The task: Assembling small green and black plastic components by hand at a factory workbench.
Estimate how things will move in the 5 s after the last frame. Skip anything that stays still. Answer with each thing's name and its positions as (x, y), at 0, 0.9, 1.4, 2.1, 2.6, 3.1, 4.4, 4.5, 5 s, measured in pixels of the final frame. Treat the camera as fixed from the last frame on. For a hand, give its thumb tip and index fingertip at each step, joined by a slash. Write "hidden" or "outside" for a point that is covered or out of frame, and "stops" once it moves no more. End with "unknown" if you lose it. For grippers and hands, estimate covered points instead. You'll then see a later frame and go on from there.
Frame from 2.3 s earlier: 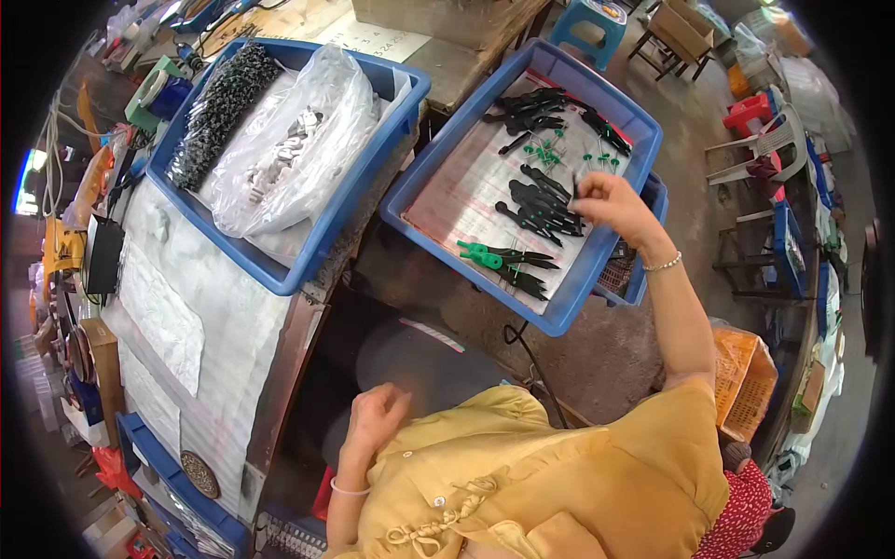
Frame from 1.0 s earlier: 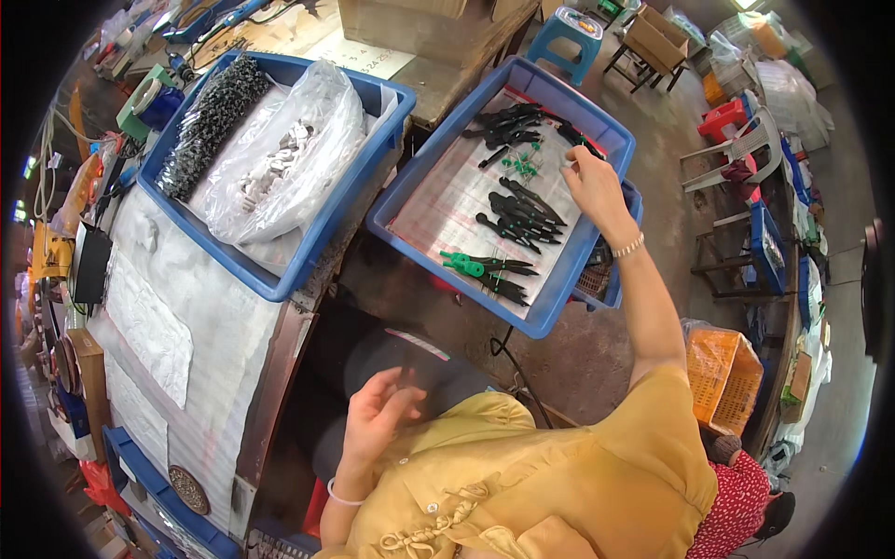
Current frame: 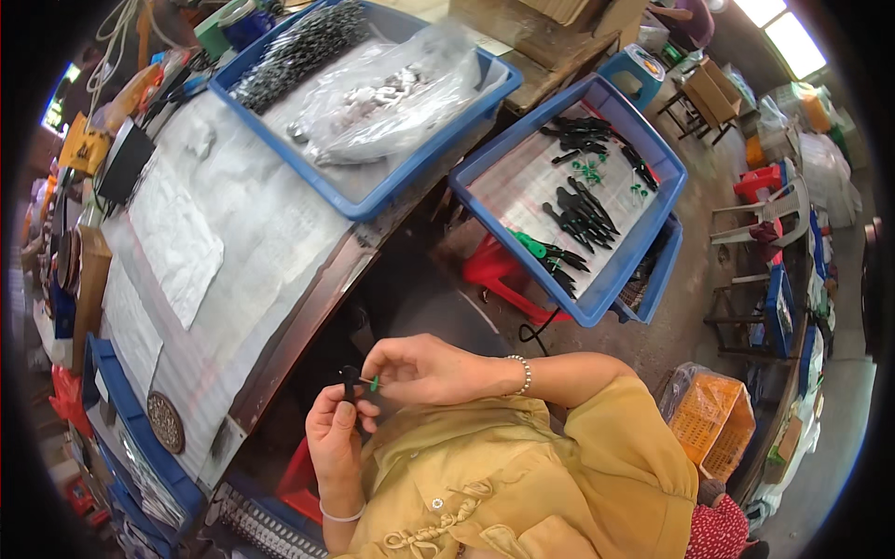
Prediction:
black plastic compass leg: (348, 387) (296, 441) (292, 435) (303, 478) (368, 419) (383, 393) (393, 378) stops
metal pin with green knob: (369, 383) (292, 398) (303, 407) (331, 403) hidden hidden hidden hidden hidden
left hand: (349, 402)/(355, 389) (289, 449)/(295, 431) (285, 448)/(294, 429) (298, 488)/(304, 471) (359, 432)/(365, 420) (377, 402)/(378, 395) (388, 390)/(389, 389) stops
right hand: (388, 393)/(372, 382) (298, 413)/(287, 404) (308, 417)/(299, 409) (341, 414)/(331, 404) (640, 173)/(645, 164) (648, 171)/(650, 167) (637, 179)/(655, 173) stops

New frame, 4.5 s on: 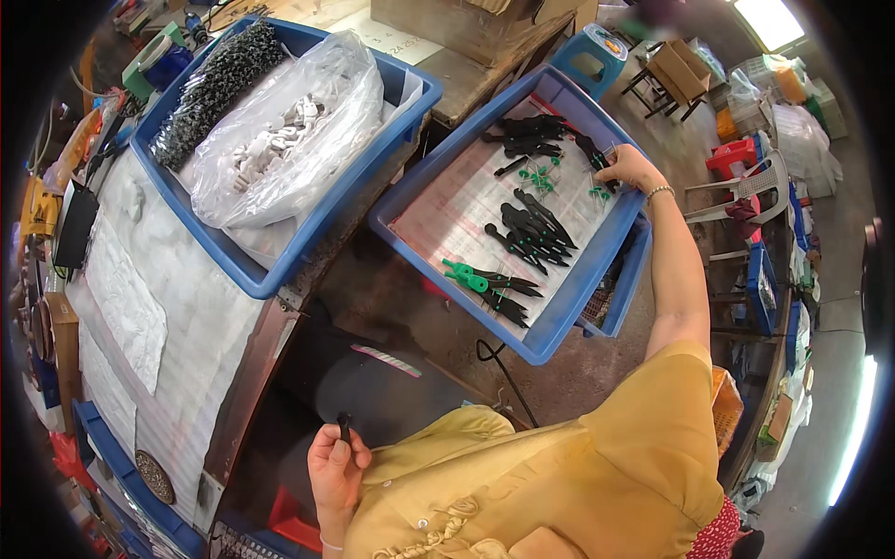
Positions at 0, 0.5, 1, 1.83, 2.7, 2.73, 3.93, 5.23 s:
bunch of black legs with green pins: (596, 159) (605, 157) (725, 197) (759, 378) (752, 357) (751, 358) (742, 392) (747, 373)
right hand: (600, 178)/(622, 169) (604, 175)/(622, 170) (706, 188)/(710, 199) (763, 359)/(754, 370) (749, 338)/(745, 349) (748, 340)/(744, 350) (744, 376)/(737, 383) (750, 357)/(740, 372)

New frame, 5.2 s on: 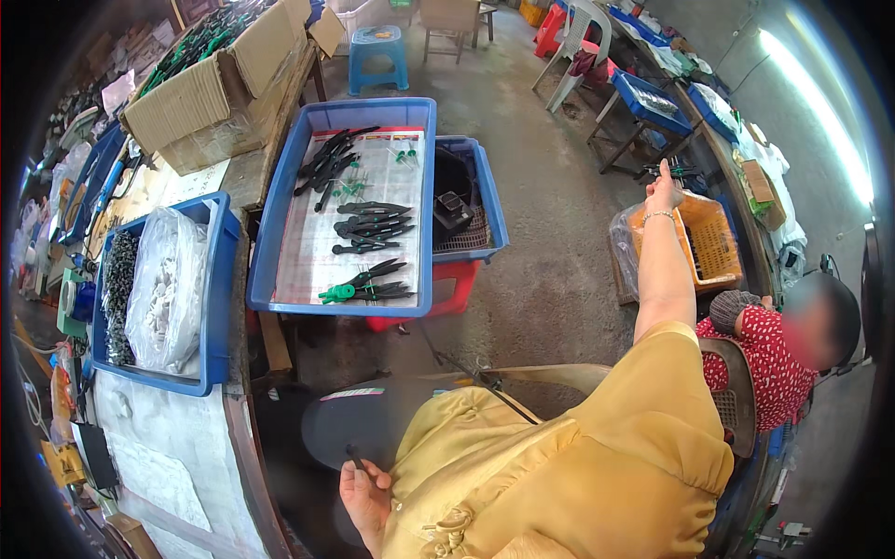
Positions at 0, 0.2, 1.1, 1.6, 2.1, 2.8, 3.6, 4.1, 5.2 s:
black plastic compass leg: (355, 458) (354, 456) (365, 442) (371, 445) (366, 463) (360, 443) (359, 440) (354, 451) (358, 488)
metal pin with green knob: hidden hidden hidden hidden hidden hidden hidden (331, 303) (364, 473)
bunch of black legs with green pins: (668, 170) (670, 173) (702, 223) (621, 143) (424, 87) (395, 134) (388, 133) stops
left hand: (356, 471)/(360, 465) (355, 468)/(359, 464) (365, 456)/(367, 451) (371, 457)/(372, 453) (364, 469)/(367, 464) (359, 454)/(361, 451) (358, 447)/(359, 442) (353, 458)/(354, 451) (362, 499)/(362, 492)
right hand: (662, 157)/(665, 177) (663, 162)/(666, 180) (693, 211)/(693, 218) (609, 142)/(614, 147) (419, 107)/(425, 105) (415, 140)/(411, 130) (412, 122)/(412, 113) (331, 310)/(316, 304) (369, 481)/(362, 475)

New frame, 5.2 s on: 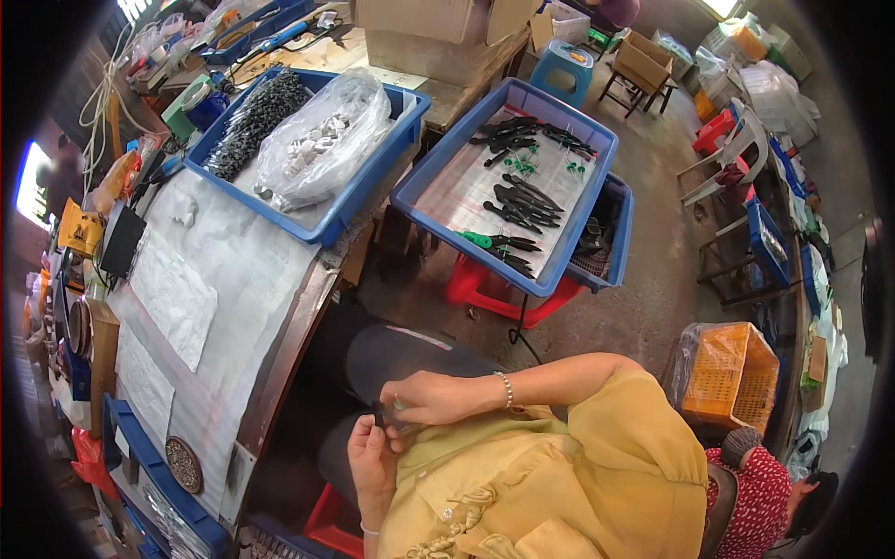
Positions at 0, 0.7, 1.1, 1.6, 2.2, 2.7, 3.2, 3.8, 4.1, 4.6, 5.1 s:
black plastic compass leg: (379, 416) (317, 416) (314, 456) (317, 491) (317, 471) (316, 465) (333, 453) (363, 449) (364, 446) (352, 483) (329, 458)
metal pin with green knob: (397, 405) (332, 397) (302, 425) (328, 481) (341, 469) (335, 465) (356, 460) (385, 443) (394, 430) (361, 457) (347, 461)
left hand: (377, 428)/(379, 422) (319, 429)/(323, 419) (317, 469)/(321, 454) (324, 499)/(329, 485) (317, 484)/(322, 471) (314, 476)/(321, 466) (333, 468)/(337, 465) (371, 460)/(361, 456) (371, 459)/(361, 455) (337, 466)/(345, 460) (326, 472)/(337, 464)
right hand: (400, 414)/(393, 406) (333, 405)/(322, 398) (308, 429)/(297, 423) (333, 476)/(321, 470) (352, 474)/(339, 461) (344, 472)/(335, 460) (365, 465)/(356, 456) (385, 452)/(372, 448) (391, 451)/(383, 441) (370, 471)/(362, 461) (351, 472)/(353, 462)

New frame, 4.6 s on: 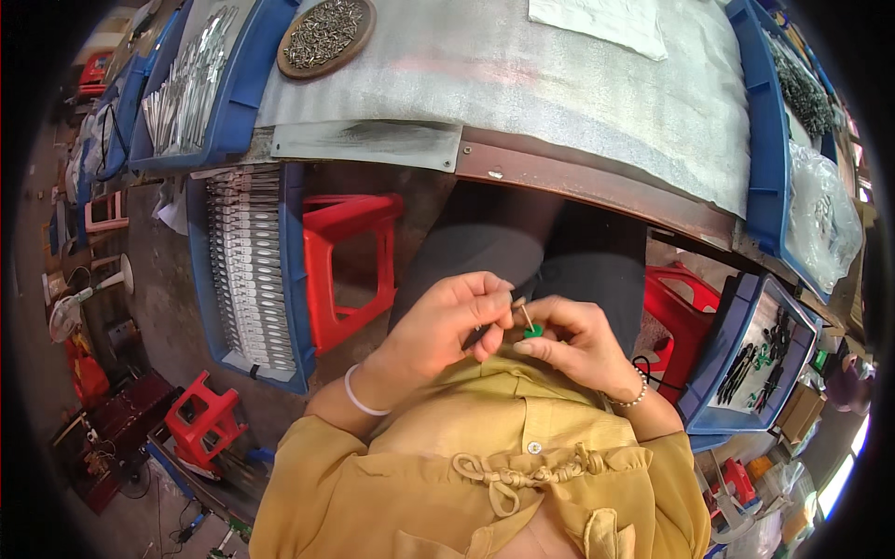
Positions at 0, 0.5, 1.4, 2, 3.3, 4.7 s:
black plastic compass leg: (485, 326) (502, 275) (529, 299) (498, 280) (536, 317) (547, 321)
left hand: (505, 299)/(513, 301) (479, 277)/(498, 289) (520, 313)/(519, 309) (478, 281)/(498, 292) (529, 331)/(525, 318) (534, 338)/(527, 322)

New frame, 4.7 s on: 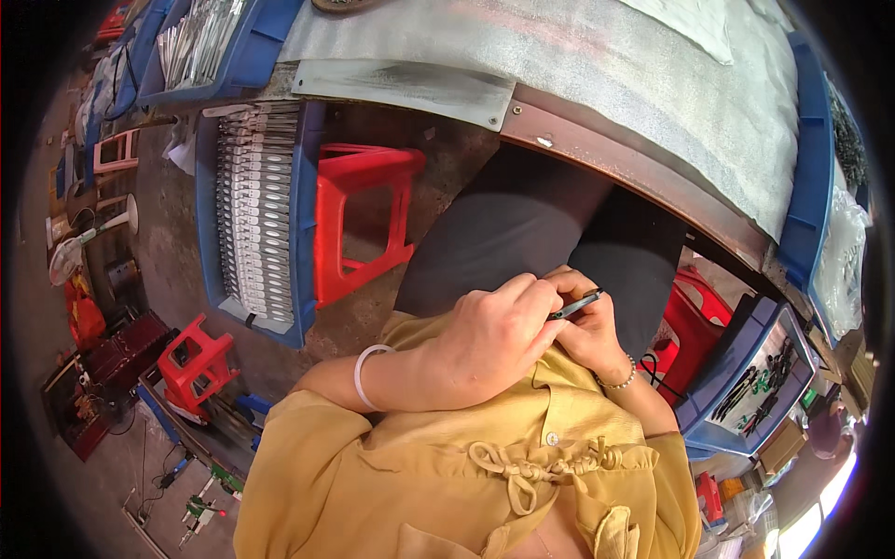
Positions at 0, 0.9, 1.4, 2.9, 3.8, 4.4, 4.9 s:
black plastic compass leg: (571, 307) (532, 247) (543, 255) (568, 305) (529, 252) (544, 274) (556, 291)
metal pin with green knob: hidden (564, 292) (552, 280) (556, 348) (536, 289) (541, 305) (547, 301)
left hand: (553, 323)/(549, 305) (507, 241)/(534, 257) (519, 251)/(536, 268) (545, 318)/(548, 313) (504, 251)/(523, 267) (529, 289)/(527, 286) (547, 305)/(546, 294)
right hand: (533, 317)/(544, 296) (575, 315)/(578, 294) (556, 307)/(563, 286) (561, 355)/(537, 355) (533, 311)/(540, 308) (530, 314)/(542, 305) (528, 307)/(546, 293)

